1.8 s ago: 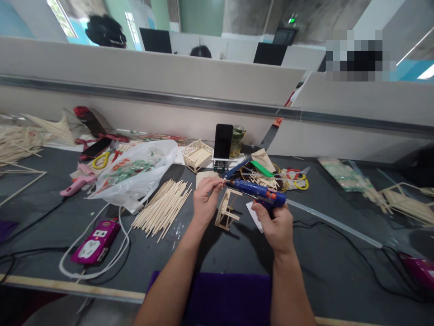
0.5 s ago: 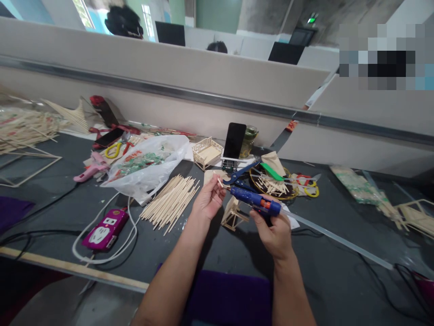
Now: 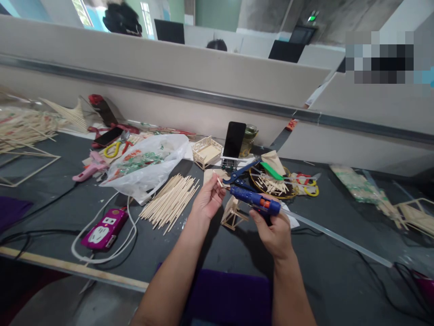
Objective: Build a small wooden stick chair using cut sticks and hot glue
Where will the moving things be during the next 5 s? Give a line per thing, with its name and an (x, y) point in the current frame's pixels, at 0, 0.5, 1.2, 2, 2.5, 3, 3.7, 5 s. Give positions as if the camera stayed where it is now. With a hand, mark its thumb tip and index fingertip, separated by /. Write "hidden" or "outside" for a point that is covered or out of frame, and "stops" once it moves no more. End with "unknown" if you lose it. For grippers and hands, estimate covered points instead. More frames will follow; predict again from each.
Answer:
blue hot glue gun: (258, 201) (257, 202) (257, 201) (309, 197) (306, 221) (309, 225) stops
short wooden stick: (220, 183) (219, 182) (218, 179) (225, 186) (231, 187) (253, 190) (266, 194) (251, 201)
partly built wooden stick chair: (233, 214) (233, 214) (233, 214) (233, 214) (233, 214) (233, 214) (233, 214) (239, 204)
left hand: (217, 174)/(217, 177) (216, 173)/(216, 178) (216, 175)/(220, 175) (228, 175)/(223, 179) (236, 179)/(230, 182) (251, 189)/(245, 190) (274, 195)/(258, 198) (247, 227)/(251, 180)
right hand: (253, 209)/(253, 198) (252, 210)/(252, 198) (252, 210)/(253, 198) (298, 208)/(298, 211) (304, 225)/(308, 229) (263, 194)/(260, 201) (267, 193)/(264, 197) (252, 195)/(252, 201)

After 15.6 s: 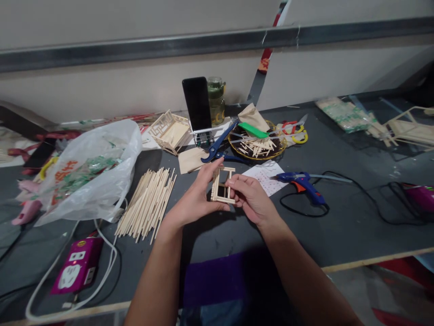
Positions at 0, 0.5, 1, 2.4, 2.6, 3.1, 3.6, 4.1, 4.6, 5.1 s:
partly built wooden stick chair: (222, 186) (223, 185) (223, 186) (198, 184) (195, 181) (185, 180) (202, 180) (198, 170) (213, 183) (218, 191)
left hand: (234, 211)/(227, 158) (233, 211)/(226, 158) (233, 212)/(226, 158) (167, 168)/(199, 159) (164, 162)/(198, 158) (161, 161)/(198, 157) (200, 192)/(180, 148) (215, 187)/(179, 148) (222, 198)/(215, 162) (221, 205)/(223, 172)
right hand: (226, 180)/(230, 187) (227, 179)/(229, 188) (227, 180)/(228, 187) (241, 177)/(238, 185) (241, 176)/(237, 185) (234, 180)/(233, 186) (244, 172)/(241, 179) (243, 172)/(241, 179) (248, 167)/(244, 175) (251, 164)/(246, 173)

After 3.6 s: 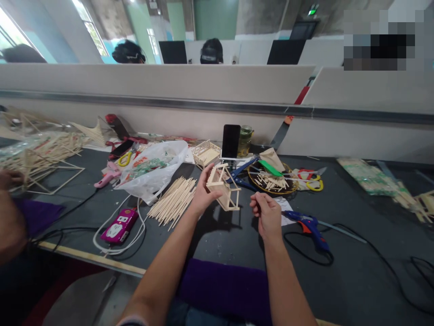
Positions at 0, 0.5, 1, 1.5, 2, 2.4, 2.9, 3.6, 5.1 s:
partly built wooden stick chair: (224, 187) (223, 180) (229, 195) (231, 205) (219, 185) (218, 186) (228, 187) (234, 191) (230, 188)
left hand: (222, 192)/(215, 164) (231, 195)/(215, 163) (234, 209)/(235, 180) (231, 217)/(239, 191) (205, 170)/(217, 167) (202, 174)/(221, 173) (209, 180)/(218, 173) (218, 184)/(219, 178) (219, 183)/(218, 185)
right hand: (254, 192)/(252, 198) (254, 191)/(251, 198) (259, 190)/(255, 196) (261, 188)/(256, 195) (263, 187)/(257, 195) (245, 195)/(244, 196) (240, 196)/(241, 195) (246, 193)/(247, 194) (250, 187)/(243, 182)

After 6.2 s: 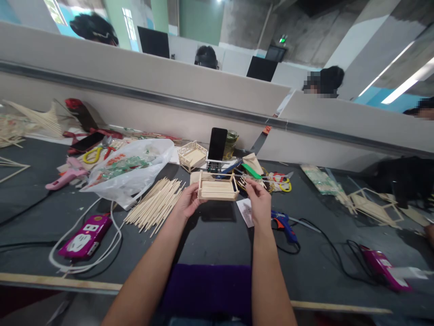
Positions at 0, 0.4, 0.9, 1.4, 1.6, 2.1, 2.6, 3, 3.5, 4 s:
partly built wooden stick chair: (218, 187) (220, 194) (215, 188) (214, 188) (210, 187) (209, 188) (209, 191) (209, 176) (207, 172) (204, 169)
left hand: (201, 183)/(205, 181) (205, 186)/(208, 186) (199, 183)/(204, 178) (198, 181)/(203, 177) (196, 181)/(202, 175) (197, 184)/(204, 179) (197, 185)/(205, 180) (191, 178)/(202, 174) unknown
right hand: (246, 184)/(246, 180) (240, 189)/(239, 189) (266, 187)/(258, 197) (238, 187)/(236, 194) (259, 186)/(254, 196) (247, 187)/(246, 178) (241, 189)/(237, 189) (265, 191)/(255, 204) (248, 193)/(244, 199) (237, 193)/(232, 194)

